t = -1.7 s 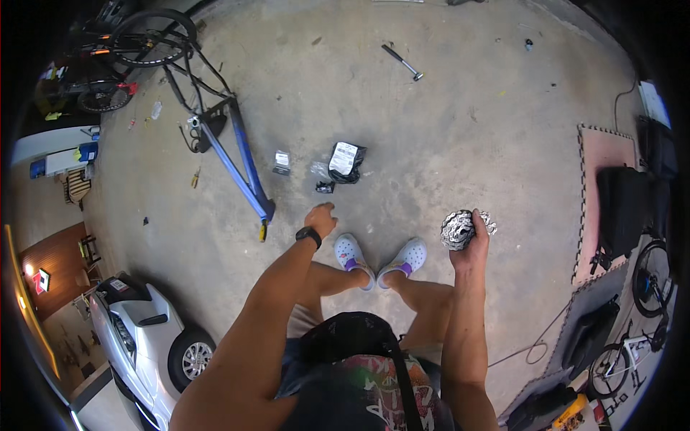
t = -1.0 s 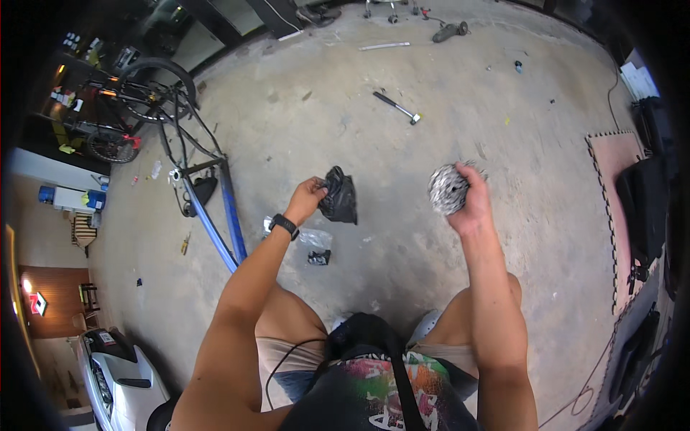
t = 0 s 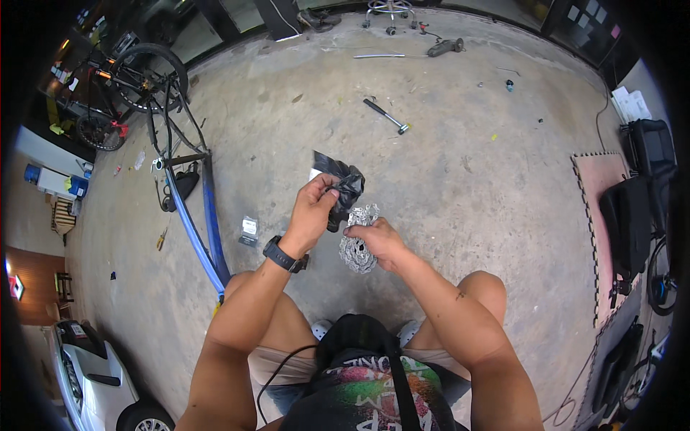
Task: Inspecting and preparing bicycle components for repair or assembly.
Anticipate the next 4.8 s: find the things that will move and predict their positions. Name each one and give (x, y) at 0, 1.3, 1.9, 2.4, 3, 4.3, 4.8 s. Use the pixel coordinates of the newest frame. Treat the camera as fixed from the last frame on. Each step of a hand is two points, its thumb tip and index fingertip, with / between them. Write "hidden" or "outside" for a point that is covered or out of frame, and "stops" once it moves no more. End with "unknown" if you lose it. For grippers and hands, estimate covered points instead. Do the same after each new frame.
coiled silver bicycle chain: (359, 247) (361, 240) (363, 238) (367, 235) (374, 229) (372, 261) (376, 233)
black plastic mailer bag with white label: (342, 187) (331, 209) (330, 210) (342, 209) (353, 210) (354, 193) (361, 180)
left hand: (338, 191)/(343, 183) (330, 203)/(339, 194) (331, 216)/(337, 211) (355, 215)/(349, 196) (333, 202)/(340, 180) (352, 215)/(355, 206) (356, 220)/(355, 208)
right hand: (347, 232)/(347, 233) (350, 226)/(342, 214) (349, 232)/(347, 231) (352, 216)/(351, 212) (360, 215)/(362, 216) (354, 251)/(362, 250) (373, 209)/(366, 209)

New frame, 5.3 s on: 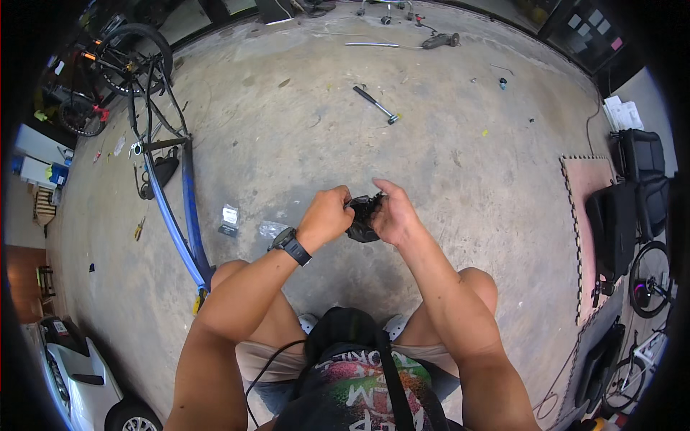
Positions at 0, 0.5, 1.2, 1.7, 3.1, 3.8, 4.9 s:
black plastic mailer bag with white label: (364, 217) (370, 210) (361, 207) (366, 199) hidden hidden hidden
left hand: (347, 208)/(346, 201) (356, 208)/(353, 202) (347, 212)/(345, 212) (370, 209)/(364, 197) unknown
right hand: (377, 180)/(362, 193) (380, 184)/(381, 207) (381, 213)/(375, 206) (369, 209)/(381, 180) unknown

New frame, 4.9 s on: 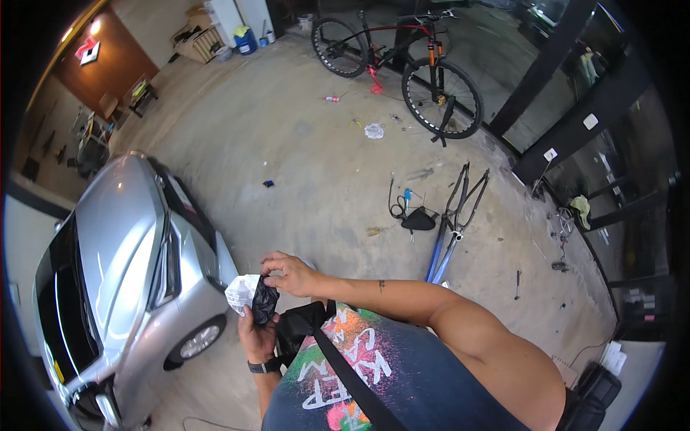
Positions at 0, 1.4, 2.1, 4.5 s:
black plastic mailer bag with white label: (252, 296) (239, 65) (286, 28) hidden
left hand: (241, 305)/(251, 293) (229, 66)/(239, 65) (282, 26)/(284, 30) (376, 60)/(383, 58)
right hand: (267, 281)/(263, 273) (396, 81)/(397, 86) (340, 149)/(340, 155) (317, 67)/(314, 73)

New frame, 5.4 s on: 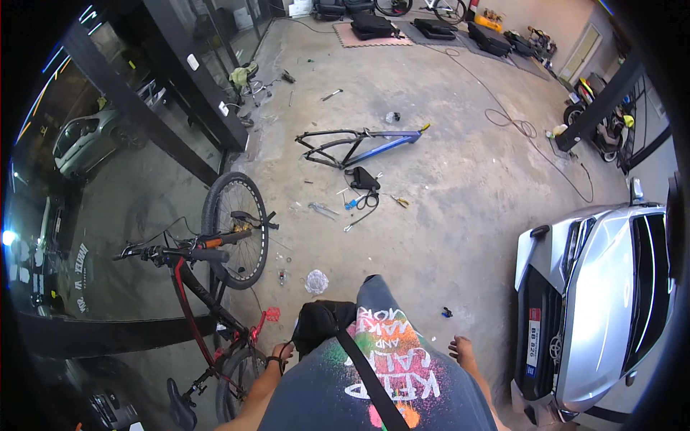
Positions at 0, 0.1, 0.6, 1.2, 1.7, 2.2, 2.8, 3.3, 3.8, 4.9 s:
black bungee cord with metal hooks: (368, 201) (368, 201) (368, 201) (368, 201) (368, 201) (368, 201) (366, 208) (377, 178) (359, 167) (382, 161)
left hand: (293, 343)/(294, 346) (296, 337)/(296, 339) (301, 287)/(299, 290) (315, 184)/(311, 187) (341, 216)/(339, 222) (391, 203)/(387, 205) (372, 200)/(368, 198) (375, 174)/(374, 170) (342, 172)/(340, 168) (381, 159)/(377, 157)
right hand: (454, 336)/(453, 337) (456, 342)/(454, 344) (458, 308)/(458, 310) (463, 263)/(463, 265) (496, 197)/(495, 202) (433, 139)/(432, 143) (389, 150)/(387, 147) (385, 169)/(375, 164) (384, 151)/(385, 152) (381, 153)/(380, 158)

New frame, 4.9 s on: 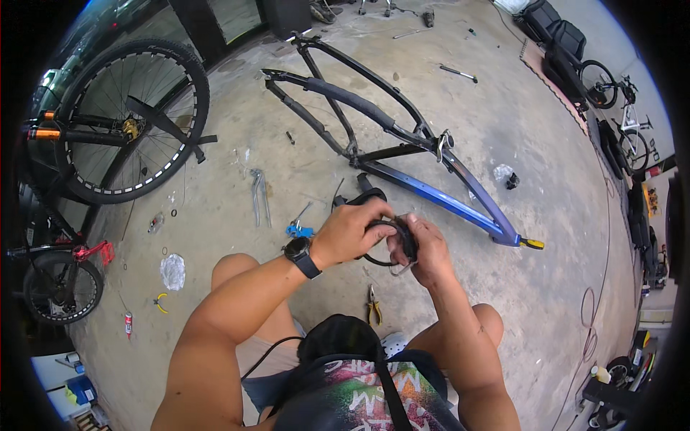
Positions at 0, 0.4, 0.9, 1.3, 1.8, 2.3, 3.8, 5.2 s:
black bungee cord with metal hooks: (394, 239) (445, 199) (410, 219) (367, 248) (484, 226) (451, 214) (379, 211) (337, 186)
black triangular frame bag: (367, 205) (367, 205) (367, 205) (367, 205) (367, 205) (367, 205) (367, 205) (356, 230)
left hand: (393, 233)/(390, 221) (376, 219)/(374, 220) (368, 206)/(371, 200) (327, 160)/(331, 162) (389, 246)/(393, 237) (388, 236)/(387, 228) (374, 199)/(378, 188) (348, 181)/(345, 182)
right hand: (409, 220)/(398, 229) (521, 215)/(506, 213) (423, 230)/(418, 235) (366, 246)/(353, 266) (513, 202)/(503, 190) (493, 212)/(476, 209) (387, 204)/(387, 197) (373, 236)/(372, 223)

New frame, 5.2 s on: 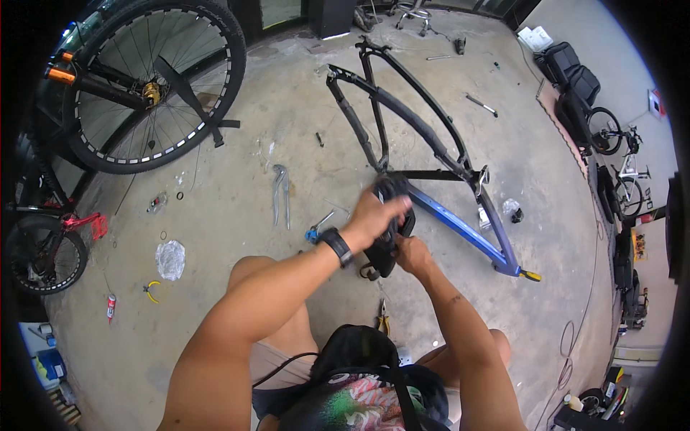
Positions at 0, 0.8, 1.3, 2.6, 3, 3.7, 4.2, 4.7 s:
black bungee cord with metal hooks: (392, 203) (386, 222) (400, 240) (421, 220) (425, 207) (410, 217) (431, 220) (424, 221)
black triangular frame bag: (385, 246) (392, 261) (405, 264) (401, 268) (400, 255) (398, 274) (415, 273) (406, 273)
left hand: (409, 201)/(404, 201) (404, 230)/(393, 209) (416, 250)/(407, 226) (427, 243)/(427, 238) (425, 243)/(424, 237) (418, 244)/(414, 240) (431, 238)/(426, 239) (430, 248)/(433, 230)
right hand: (398, 253)/(398, 240) (409, 290)/(405, 280) (415, 284)/(416, 282) (427, 265)/(427, 263) (429, 256)/(433, 251) (428, 261)/(431, 255) (435, 262)/(437, 256) (431, 264)/(433, 260)

